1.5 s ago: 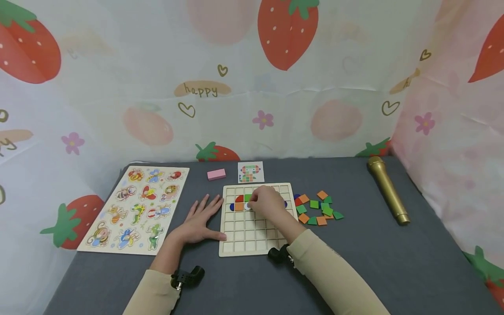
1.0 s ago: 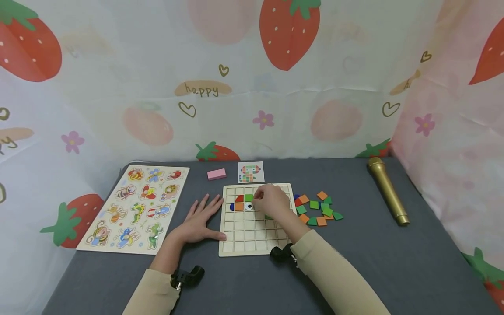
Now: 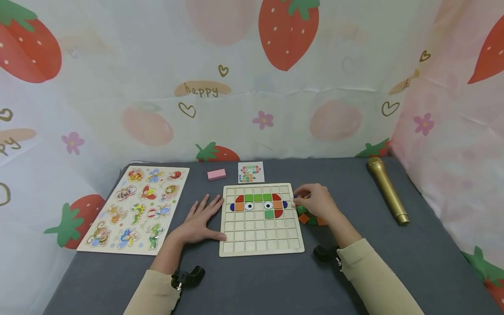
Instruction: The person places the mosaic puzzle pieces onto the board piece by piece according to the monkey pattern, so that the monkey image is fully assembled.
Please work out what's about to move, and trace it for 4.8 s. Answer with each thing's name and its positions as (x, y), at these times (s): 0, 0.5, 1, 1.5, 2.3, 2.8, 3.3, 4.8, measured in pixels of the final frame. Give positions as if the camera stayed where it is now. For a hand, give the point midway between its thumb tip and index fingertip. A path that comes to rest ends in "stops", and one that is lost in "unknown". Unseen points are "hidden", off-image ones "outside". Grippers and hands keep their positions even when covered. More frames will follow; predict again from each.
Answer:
light green square tile: (314, 203) (314, 203) (314, 202) (302, 198) (259, 207) (248, 213) stops
right hand: (288, 194) (300, 198) (302, 199) (294, 196) (258, 203) (246, 207) (246, 209) (289, 195)

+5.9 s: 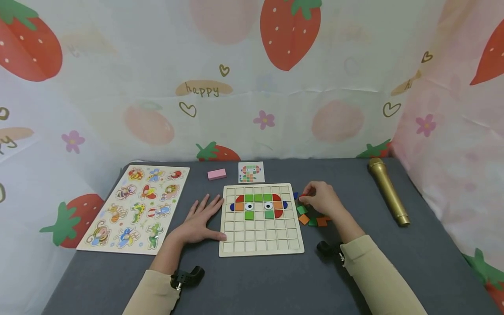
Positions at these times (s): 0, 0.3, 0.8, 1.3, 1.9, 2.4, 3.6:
red quarter-circle tile: (302, 198) (303, 195) (293, 192) (276, 197) (251, 207) (240, 211) (239, 215)
right hand: (295, 195) (294, 192) (286, 191) (270, 196) (248, 204) (239, 207) (237, 212)

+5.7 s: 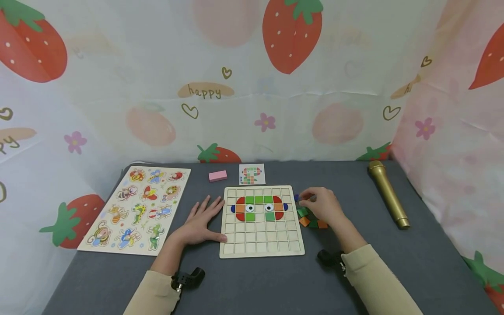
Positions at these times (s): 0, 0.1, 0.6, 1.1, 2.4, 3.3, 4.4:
orange square tile: (307, 202) (307, 202) (307, 202) (306, 204) (280, 206) (252, 223) (250, 226)
right hand: (293, 197) (296, 196) (301, 198) (301, 200) (276, 202) (250, 217) (258, 215)

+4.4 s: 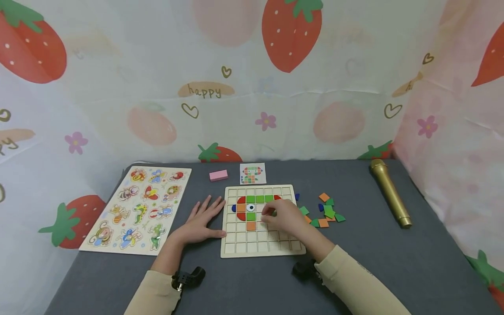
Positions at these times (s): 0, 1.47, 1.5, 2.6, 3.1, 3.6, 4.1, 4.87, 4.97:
orange square tile: (307, 220) (304, 219) (304, 219) (276, 216) (263, 222) (261, 226) stops
right hand: (259, 215) (299, 217) (299, 217) (270, 210) (260, 216) (257, 219) (266, 208) (298, 189) (301, 189)

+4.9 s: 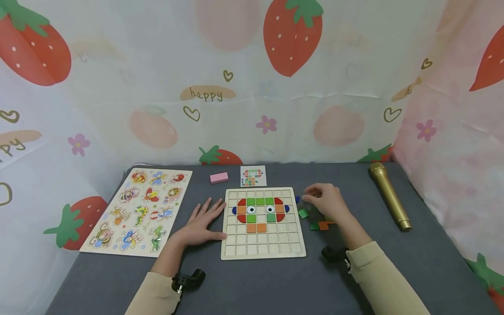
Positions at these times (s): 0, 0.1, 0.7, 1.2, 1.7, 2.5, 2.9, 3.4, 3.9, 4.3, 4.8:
orange square tile: (324, 198) (324, 198) (325, 197) (324, 196) (310, 194) (286, 207) (272, 221) (263, 233) (262, 237) stops
right hand: (298, 192) (301, 191) (314, 193) (314, 196) (303, 195) (280, 205) (270, 216) (261, 225) (259, 230) (259, 231) (272, 221)

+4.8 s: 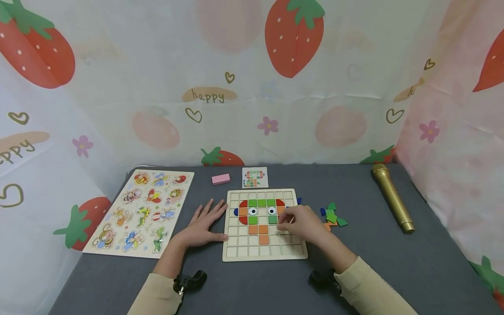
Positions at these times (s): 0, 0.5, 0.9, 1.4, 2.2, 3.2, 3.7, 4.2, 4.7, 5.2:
orange square tile: (327, 227) (326, 227) (325, 227) (324, 227) (318, 217) (288, 223) (273, 231) (265, 243) (264, 250) (264, 250)
right hand: (274, 222) (291, 216) (305, 218) (315, 222) (311, 217) (282, 217) (270, 226) (261, 235) (260, 243) (262, 241)

